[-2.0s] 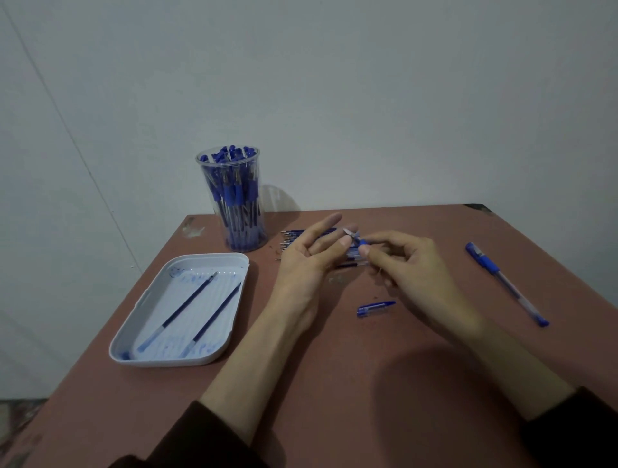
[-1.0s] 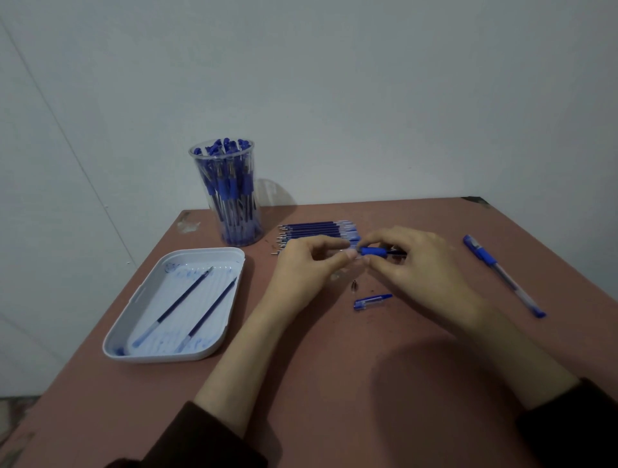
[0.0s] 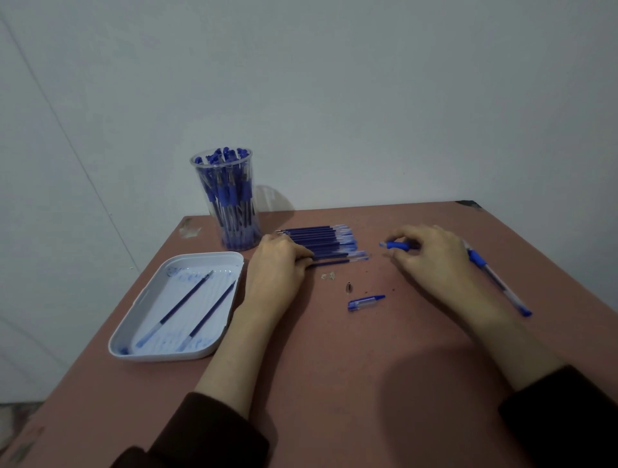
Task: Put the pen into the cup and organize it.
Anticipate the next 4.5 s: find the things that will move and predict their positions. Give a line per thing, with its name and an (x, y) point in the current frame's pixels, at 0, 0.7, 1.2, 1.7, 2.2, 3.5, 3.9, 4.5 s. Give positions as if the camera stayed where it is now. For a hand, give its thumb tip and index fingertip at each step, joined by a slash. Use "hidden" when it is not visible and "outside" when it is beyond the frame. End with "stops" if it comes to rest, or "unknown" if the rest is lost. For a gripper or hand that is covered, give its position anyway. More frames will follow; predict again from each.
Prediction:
blue-grip gel pen: (413, 247) (399, 254) (385, 261) (383, 262) (384, 259) (386, 256) (387, 241) (390, 251)
small metal pen tip cone: (349, 288) (349, 288) (349, 288) (349, 288) (349, 288) (349, 288) (349, 288) (334, 236)
blue ink refill: (175, 310) (175, 310) (175, 310) (184, 284) (303, 220) (307, 236) (363, 223) hidden
left hand: (307, 253)/(312, 245) (317, 254)/(313, 241) (256, 245)/(265, 234) (164, 280)/(180, 264) (289, 204)/(288, 202) (296, 228)/(295, 225) (356, 256)/(356, 245) (334, 241)/(336, 234)
right hand: (396, 246)/(385, 239) (376, 252)/(370, 245) (367, 261)/(359, 253) (361, 263)/(355, 256) (363, 258)/(356, 250) (359, 254)/(353, 243) (373, 233)/(364, 226) (365, 246)/(358, 241)

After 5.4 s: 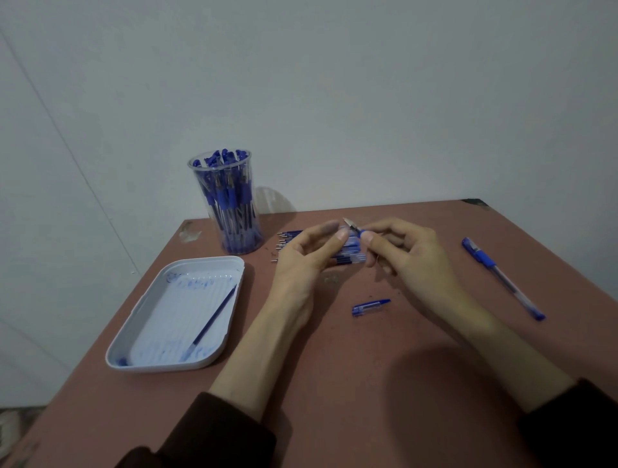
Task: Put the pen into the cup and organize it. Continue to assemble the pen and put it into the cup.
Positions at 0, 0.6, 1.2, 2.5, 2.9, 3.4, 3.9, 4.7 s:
blue-grip gel pen: (375, 246) (367, 255) (367, 259) (397, 242) (391, 250) (386, 254) (379, 254) (189, 89)
clear pen cap with blue clip: (370, 307) (370, 307) (370, 307) (334, 257) (334, 255) (337, 259) (335, 260) (166, 44)
small metal pen tip cone: (349, 224) (331, 220) (328, 216) (347, 233) (349, 252) hidden hidden hidden
left hand: (346, 236)/(345, 225) (342, 223)/(356, 223) (331, 219)/(355, 218) (338, 266)/(338, 255) (336, 263)/(336, 252) (345, 264)/(347, 253) (341, 265)/(345, 252) (169, 54)/(148, 20)
right hand: (363, 234)/(355, 234) (345, 253)/(350, 240) (356, 247)/(352, 265) (380, 238)/(371, 236) (379, 249)/(373, 247) (371, 254)/(366, 247) (363, 254)/(358, 248) (335, 271)/(329, 251)

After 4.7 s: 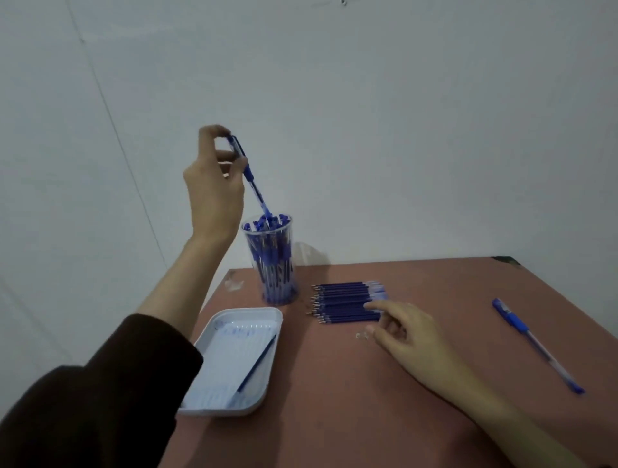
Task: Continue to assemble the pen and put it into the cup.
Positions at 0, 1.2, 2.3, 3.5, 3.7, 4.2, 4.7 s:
blue-grip gel pen: (537, 344) (537, 344) (420, 342) (384, 318) (384, 319) (386, 319) (399, 321)
clear pen cap with blue clip: (502, 309) hidden (363, 334) (382, 370) stops
small metal pen tip cone: hidden hidden (377, 335) (358, 288) (359, 290) (360, 294) (362, 308)
left hand: (239, 156)/(226, 134) (373, 294)/(371, 290) (366, 330)/(370, 325) (368, 295)/(370, 292) (367, 292)/(363, 277) (368, 299)/(372, 286) (365, 292)/(353, 318)
right hand: (366, 328)/(360, 310) (470, 296)/(472, 283) (369, 337)/(363, 324) (371, 306)/(365, 314) (367, 309)/(361, 314) (372, 309)/(366, 314) (374, 320)/(371, 308)

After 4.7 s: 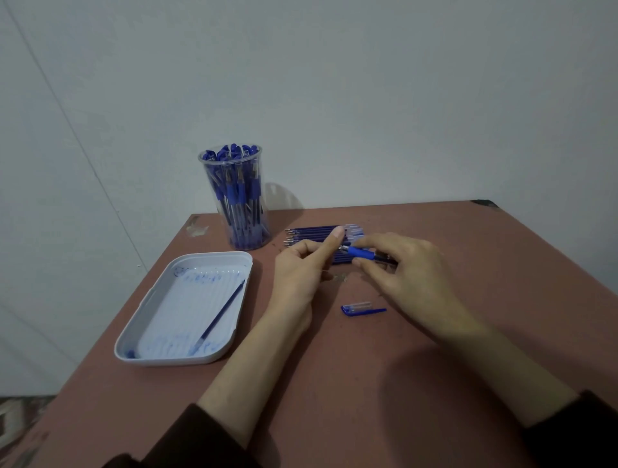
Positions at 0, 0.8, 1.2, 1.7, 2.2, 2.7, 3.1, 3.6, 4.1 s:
blue-grip gel pen: (381, 259) (385, 257) (388, 257) (404, 246) (398, 260) (399, 254) (431, 246) (414, 251) (386, 264)
small metal pen tip cone: (342, 247) (347, 246) (345, 236) (352, 264) (358, 291) stops
blue ink refill: hidden hidden hidden (372, 226) (355, 250) (341, 260) (323, 244) stops
left hand: (345, 229)/(332, 257) (349, 235)/(344, 253) (344, 242)/(348, 233) (363, 286)/(363, 284) (356, 249)/(349, 235) (351, 260)/(356, 248) (301, 240)/(305, 234) (310, 239)/(314, 233) (234, 298)/(224, 295)
right hand: (354, 259)/(350, 247) (360, 257)/(355, 243) (359, 253)/(357, 241) (381, 241)/(379, 234) (370, 258)/(366, 248) (380, 260)/(369, 255) (414, 245)/(403, 236) (391, 250)/(387, 244) (366, 266)/(360, 256)

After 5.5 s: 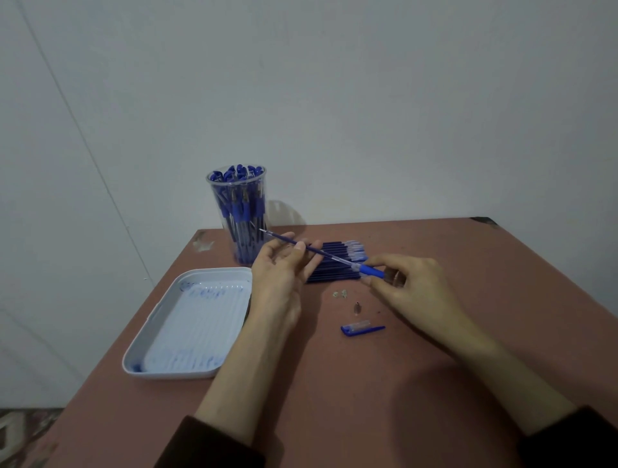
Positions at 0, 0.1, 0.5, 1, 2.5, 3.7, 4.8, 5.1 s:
blue-grip gel pen: (389, 277) (389, 277) (389, 278) (389, 279) (385, 273) (381, 282) (395, 260) (403, 269)
clear pen cap with blue clip: (360, 328) (360, 328) (360, 328) (360, 328) (360, 328) (360, 328) (366, 328) (334, 278)
small metal pen tip cone: (357, 308) (357, 308) (357, 308) (357, 308) (351, 259) (347, 246) (368, 238) (360, 266)
left hand: (304, 243)/(298, 234) (305, 243)/(299, 234) (305, 244)/(299, 235) (313, 247)/(306, 239) (351, 257)/(359, 261) (356, 244)/(358, 245) (372, 339)/(369, 321) (341, 286)/(340, 273)
right hand: (364, 277)/(361, 266) (364, 277)/(361, 266) (363, 280)/(358, 268) (365, 279)/(360, 270) (362, 270)/(351, 272) (365, 250)/(353, 271) (379, 255)/(377, 251) (386, 274)/(374, 263)

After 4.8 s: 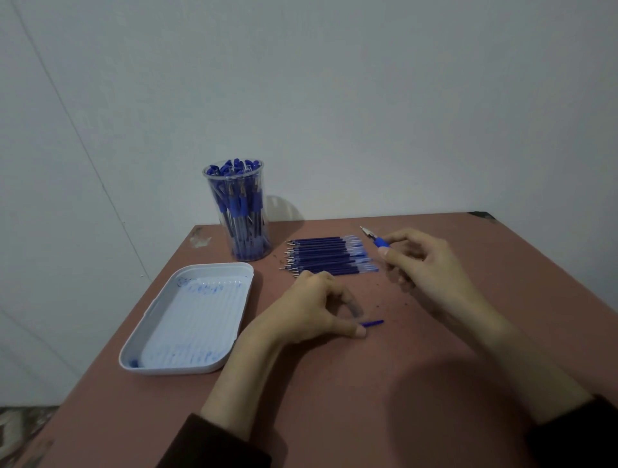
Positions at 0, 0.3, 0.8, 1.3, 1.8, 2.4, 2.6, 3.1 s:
blue-grip gel pen: (394, 254) (402, 263) (386, 275) (382, 265) (265, 179) (229, 126) (241, 149) (244, 199)
clear pen cap with blue clip: (365, 322) (333, 273) (342, 277) (339, 257) (231, 154) (216, 91) (232, 116) hidden
small metal pen tip cone: (367, 232) (359, 260) (348, 277) hidden hidden hidden hidden hidden
left hand: (371, 332)/(368, 315) (340, 281)/(339, 267) (355, 282)/(355, 267) (351, 264)/(348, 248) (245, 156)/(241, 141) (220, 96)/(215, 79) (230, 121)/(229, 100) (249, 143)/(242, 165)
right hand: (378, 249)/(376, 245) (385, 268)/(373, 257) (368, 281)/(355, 274) (361, 265)/(352, 256) (351, 267)/(348, 235) (347, 279)/(340, 257) stops

